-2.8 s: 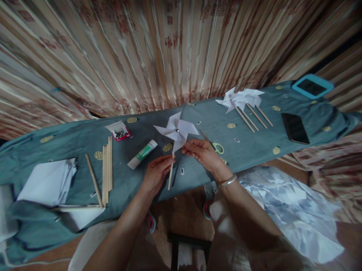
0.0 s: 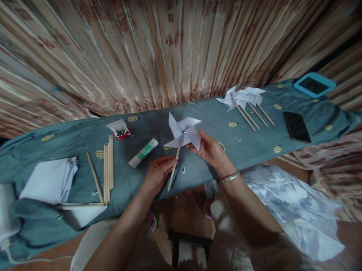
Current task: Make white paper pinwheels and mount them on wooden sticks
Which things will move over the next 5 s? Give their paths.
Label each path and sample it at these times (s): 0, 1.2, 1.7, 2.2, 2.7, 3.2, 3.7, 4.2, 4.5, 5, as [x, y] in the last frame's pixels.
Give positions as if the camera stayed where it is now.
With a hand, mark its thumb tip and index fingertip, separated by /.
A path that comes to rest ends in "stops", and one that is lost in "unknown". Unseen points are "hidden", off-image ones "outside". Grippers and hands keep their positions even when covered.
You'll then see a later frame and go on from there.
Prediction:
white paper pinwheel on a wooden stick: [183, 136] [179, 134] stops
right hand: [197, 129]/[189, 135] [190, 137]/[188, 142] [187, 139]/[184, 146] [183, 143]/[177, 151] [207, 128]/[206, 131] [193, 136]/[195, 139] [189, 140]/[191, 143] [186, 143]/[188, 147] [184, 145]/[186, 149] [180, 148]/[182, 151]

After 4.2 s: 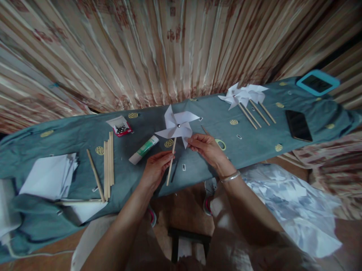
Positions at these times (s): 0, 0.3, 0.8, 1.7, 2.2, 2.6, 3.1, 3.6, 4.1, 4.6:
right hand: [188, 140]/[189, 144] [185, 142]/[187, 146] [182, 145]/[183, 148] [188, 142]/[189, 147] [203, 125]/[202, 129] [198, 130]/[199, 134] [194, 133]/[196, 137] [189, 137]/[193, 141] [185, 139]/[188, 145] [181, 144]/[184, 149]

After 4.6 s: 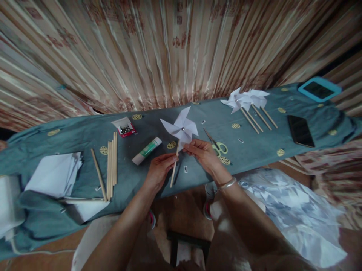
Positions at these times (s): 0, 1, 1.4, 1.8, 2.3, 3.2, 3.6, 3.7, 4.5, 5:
white paper pinwheel on a wooden stick: [182, 132] [167, 127] [176, 124] [227, 103] [232, 103] stops
white paper square: [50, 175] [50, 175] [50, 175] [50, 175] [50, 175] [50, 175] [50, 175] [50, 175] [58, 171] [53, 172]
left hand: [180, 157]/[177, 155] [171, 153]/[169, 151] [174, 155]/[174, 152] [181, 159]/[179, 155] [182, 161]/[181, 157] unknown
right hand: [184, 145]/[187, 150] [166, 167]/[172, 169] [175, 161]/[177, 164] [231, 132]/[232, 136] [241, 122]/[244, 123] [175, 162]/[177, 167] [171, 166]/[173, 168] [171, 166]/[173, 169] [167, 170]/[169, 172] [169, 172]/[171, 174]

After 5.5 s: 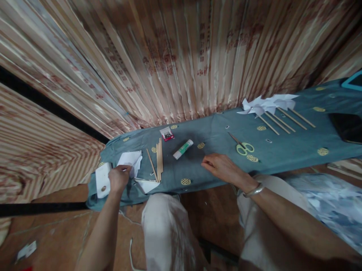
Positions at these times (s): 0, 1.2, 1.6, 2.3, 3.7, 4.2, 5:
white paper square: [128, 162] [213, 158] [213, 158] [210, 162] [214, 157] stops
left hand: [129, 166]/[130, 169] [201, 152]/[201, 152] [200, 154]/[201, 150] [207, 156]/[205, 147] [208, 165]/[211, 165] [210, 165]/[213, 165] [207, 161]/[206, 155]
right hand: [203, 164]/[205, 168] [233, 147]/[226, 144] [226, 168]/[216, 155] [217, 167]/[215, 167] [222, 164]/[219, 164] [221, 159]/[219, 162] [220, 156]/[219, 154]

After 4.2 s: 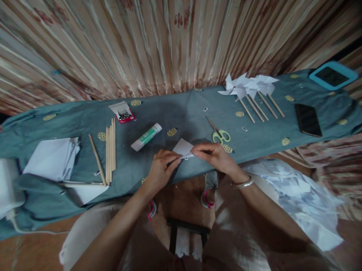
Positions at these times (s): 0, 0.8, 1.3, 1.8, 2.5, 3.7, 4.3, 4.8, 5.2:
left hand: [180, 160]/[183, 159] [176, 154]/[177, 146] [176, 152]/[176, 145] [176, 151]/[176, 145] [177, 149]/[179, 146] [176, 178]/[175, 159] [165, 173]/[160, 157] [180, 166]/[188, 156] [176, 163]/[179, 163]
right hand: [193, 154]/[191, 156] [192, 148]/[191, 145] [192, 147]/[192, 143] [192, 146]/[191, 143] [191, 146]/[191, 143] [206, 152]/[201, 140] [195, 153]/[195, 151] [188, 165]/[184, 163] [195, 168]/[181, 163]

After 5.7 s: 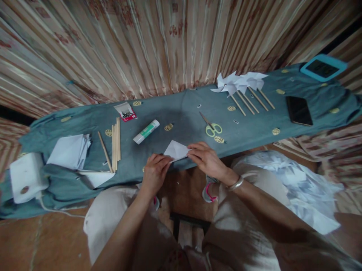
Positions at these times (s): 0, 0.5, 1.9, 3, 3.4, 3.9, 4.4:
left hand: [171, 161]/[174, 160] [168, 154]/[168, 149] [168, 153]/[167, 146] [168, 153]/[168, 146] [172, 158]/[180, 154] [175, 170]/[177, 155] [160, 177]/[162, 163]
right hand: [189, 155]/[186, 156] [185, 150]/[187, 154] [185, 148]/[189, 153] [185, 148]/[189, 153] [185, 148]/[188, 152] [182, 153]/[187, 149] [197, 148]/[193, 148]

